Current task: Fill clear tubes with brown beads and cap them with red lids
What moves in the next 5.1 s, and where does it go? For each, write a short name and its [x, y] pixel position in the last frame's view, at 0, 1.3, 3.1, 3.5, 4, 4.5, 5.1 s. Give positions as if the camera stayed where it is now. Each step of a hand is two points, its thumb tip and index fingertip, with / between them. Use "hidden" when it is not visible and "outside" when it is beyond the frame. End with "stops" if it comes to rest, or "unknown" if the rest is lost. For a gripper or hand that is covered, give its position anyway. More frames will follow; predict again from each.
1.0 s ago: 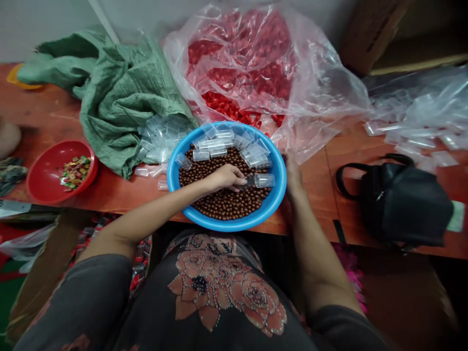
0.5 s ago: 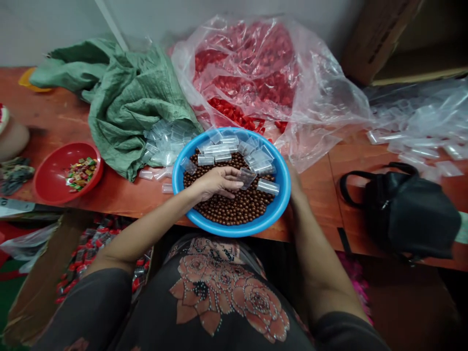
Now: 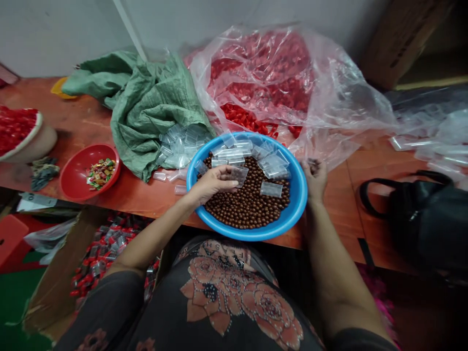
clear plastic tube: [238, 176] [234, 194] [224, 181] [237, 188] [237, 192] [221, 186] [220, 189]
red flip lid: hidden hidden hidden [316, 140] [291, 160] [250, 138] [255, 148]
left hand: [240, 185]/[240, 174] [233, 201]/[236, 191] [226, 184]/[230, 179] [239, 190]/[243, 183] [241, 196]/[245, 192] [222, 191]/[227, 184] [222, 192]/[227, 184]

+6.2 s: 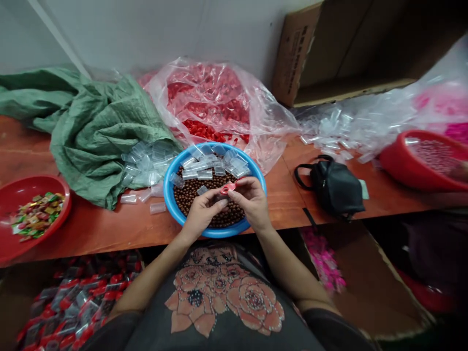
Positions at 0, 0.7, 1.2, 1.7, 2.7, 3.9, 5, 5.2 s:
clear plastic tube: [222, 195] [220, 193] [209, 197] [216, 201] [219, 208] [206, 196] [199, 207] [199, 207]
red flip lid: [229, 187] [231, 192] [220, 194] [221, 196] [217, 198] [207, 187] [208, 207] [208, 207]
left hand: [231, 200]/[232, 189] [223, 200]/[223, 187] [217, 200]/[214, 187] [223, 203]/[225, 190] [212, 186]/[221, 182] [210, 190]/[215, 188] [210, 204]/[207, 198] [209, 198]/[207, 196]
right hand: [232, 192]/[239, 183] [229, 201]/[228, 194] [223, 199]/[217, 187] [228, 201]/[218, 190] [214, 217]/[215, 193] [225, 208]/[225, 175] unknown

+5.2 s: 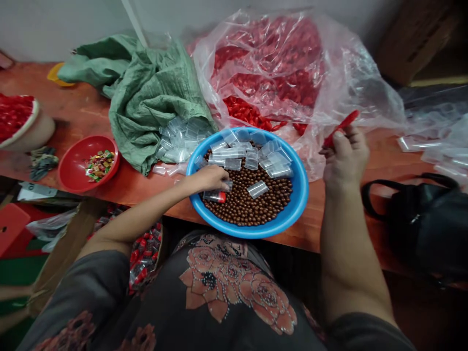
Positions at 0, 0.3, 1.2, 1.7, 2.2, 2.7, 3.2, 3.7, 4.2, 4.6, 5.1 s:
clear plastic tube: [226, 184] [244, 184] [237, 178] [236, 184] [231, 195] [230, 195] [235, 200] [217, 193] hidden hidden hidden
red flip lid: [340, 130] [313, 171] [280, 184] [244, 177] [236, 181] [236, 181] [237, 185] [222, 197] hidden hidden hidden
clear plastic tube: hidden hidden hidden hidden hidden hidden hidden hidden [230, 184] [230, 175] [250, 172]
left hand: [228, 189]/[227, 185] [253, 184]/[247, 182] [239, 185]/[238, 173] [242, 190]/[247, 177] [234, 170]/[245, 177] [231, 170]/[247, 172] [238, 171]/[251, 182] [232, 180]/[235, 176] [227, 183]/[234, 181] [234, 182]/[230, 180] [256, 180]/[251, 177]
right hand: [333, 133]/[334, 125] [312, 175]/[320, 161] [279, 184]/[289, 176] [253, 183]/[248, 172] [227, 202]/[230, 176] [253, 181]/[253, 169] [227, 207]/[234, 174] [256, 187]/[268, 151] [289, 136]/[285, 133] [265, 131]/[266, 129] [311, 132]/[316, 129]

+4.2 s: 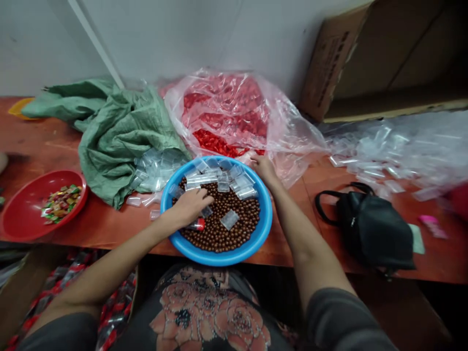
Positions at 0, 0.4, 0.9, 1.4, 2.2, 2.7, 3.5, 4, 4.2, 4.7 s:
clear plastic tube: [206, 211] [206, 201] [224, 197] [226, 196] [208, 193] [209, 197] [200, 205] [207, 210] stops
red flip lid: hidden hidden hidden hidden hidden [272, 156] [223, 210] [227, 207] [226, 222] [235, 204]
left hand: [204, 209]/[210, 206] [210, 207]/[206, 205] [230, 204]/[225, 201] [228, 203]/[224, 194] [211, 200]/[211, 188] [211, 200]/[213, 190] [198, 214]/[202, 199] [207, 220]/[211, 207] [209, 223]/[212, 210] [211, 218]/[213, 205]
right hand: [253, 162]/[250, 159] [234, 158]/[235, 156] [267, 160]/[270, 156] [271, 189]/[276, 184] [245, 162]/[246, 161] [267, 157]/[269, 153] [230, 208]/[229, 210] [215, 208]/[212, 207] [225, 216]/[214, 211] [227, 205]/[224, 199]

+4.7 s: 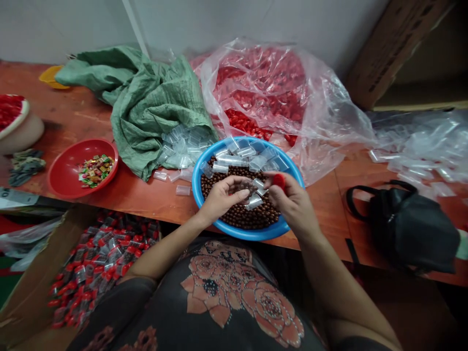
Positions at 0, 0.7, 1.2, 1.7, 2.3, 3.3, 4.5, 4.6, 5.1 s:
clear plastic tube: [247, 188] [257, 193] [254, 194] [253, 185] [249, 186] [248, 194] [228, 206] [226, 206] [220, 209]
red flip lid: [278, 181] [271, 184] [258, 182] [250, 170] [253, 175] [249, 179] [233, 203] [232, 205] [228, 211]
clear plastic tube: [253, 202] [253, 202] [253, 202] [253, 202] [253, 202] [253, 202] [253, 202] [253, 202] [245, 194]
left hand: [252, 192]/[251, 182] [261, 200]/[264, 192] [264, 198]/[268, 191] [259, 184]/[255, 176] [260, 193]/[256, 183] [245, 173]/[254, 185] [238, 204]/[239, 207] [239, 209]/[232, 211] [253, 194]/[258, 189]
right hand: [269, 182]/[264, 176] [270, 174]/[259, 176] [262, 172]/[252, 170] [246, 195]/[257, 165] [254, 197]/[261, 172] [243, 202]/[252, 177] [285, 167]/[292, 148] [303, 155]/[302, 146] [268, 138]/[266, 132]

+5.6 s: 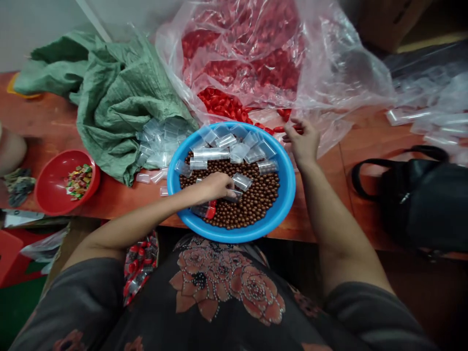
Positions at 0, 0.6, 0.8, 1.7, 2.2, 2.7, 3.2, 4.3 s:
clear plastic tube: [233, 194] [257, 186] [251, 181] [218, 179] [226, 180] [229, 180] [219, 185] [222, 193]
red flip lid: [288, 128] [316, 175] [299, 181] [226, 180] [261, 161] [254, 173] [237, 190] [230, 192]
left hand: [235, 197]/[233, 194] [256, 195]/[255, 185] [248, 191]/[246, 179] [225, 197]/[227, 181] [221, 195]/[226, 175] [222, 196]/[225, 179] [224, 200]/[228, 184] [227, 206]/[237, 189]
right hand: [285, 126]/[288, 122] [317, 181]/[321, 168] [300, 185]/[305, 167] [230, 188]/[222, 175] [255, 173]/[250, 159] [241, 182]/[238, 171] [232, 195]/[218, 185] [238, 200]/[230, 189]

